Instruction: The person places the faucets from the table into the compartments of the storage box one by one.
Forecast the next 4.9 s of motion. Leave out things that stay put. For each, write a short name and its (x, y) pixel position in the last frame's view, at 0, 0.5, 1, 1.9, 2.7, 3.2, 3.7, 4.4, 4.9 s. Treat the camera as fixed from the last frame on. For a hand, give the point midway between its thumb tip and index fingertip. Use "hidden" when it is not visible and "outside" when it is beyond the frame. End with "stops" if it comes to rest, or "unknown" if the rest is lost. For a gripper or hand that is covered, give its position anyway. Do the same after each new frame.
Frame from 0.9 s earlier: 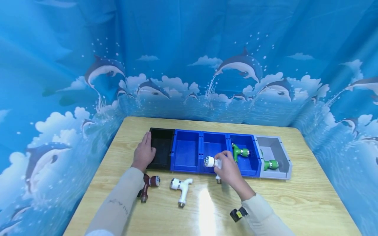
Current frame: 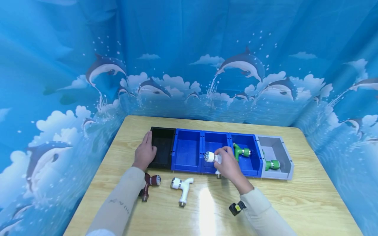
white plastic faucet: (216, 159) (216, 157) (216, 156) (214, 155) (210, 153) (212, 151) (215, 151) stops
right hand: (215, 160) (215, 157) (214, 156) (212, 156) (208, 153) (210, 151) (214, 151) stops

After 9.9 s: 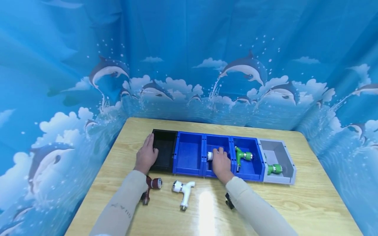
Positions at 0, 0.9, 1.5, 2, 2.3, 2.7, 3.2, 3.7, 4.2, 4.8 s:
right hand: (214, 154) (214, 154) (213, 157) (212, 157) (211, 158) (211, 161) (217, 166) (223, 170) (227, 173) (236, 176)

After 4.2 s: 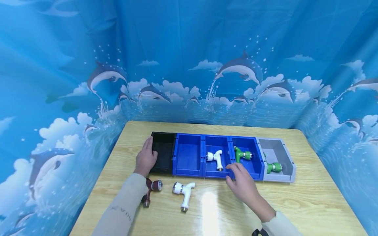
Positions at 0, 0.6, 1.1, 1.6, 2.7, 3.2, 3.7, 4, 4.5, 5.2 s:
right hand: (226, 173) (235, 176) (241, 174) (246, 170) (254, 165) (263, 158) (267, 159) (268, 156) (270, 153) (283, 154)

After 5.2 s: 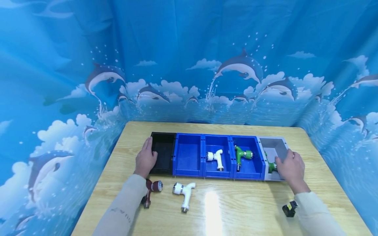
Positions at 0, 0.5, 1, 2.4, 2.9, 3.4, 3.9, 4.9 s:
left hand: (152, 144) (152, 144) (152, 144) (151, 144) (152, 145) (152, 144) (149, 139) (157, 159)

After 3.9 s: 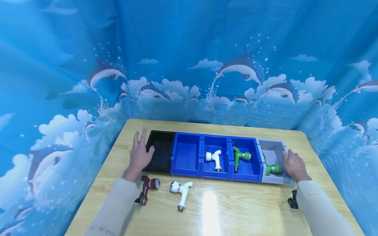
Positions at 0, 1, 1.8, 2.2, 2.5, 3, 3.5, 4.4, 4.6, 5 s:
left hand: (148, 137) (155, 157) (162, 170) (165, 176) (169, 180) (177, 189) (183, 193) (185, 195) (186, 193) (186, 191)

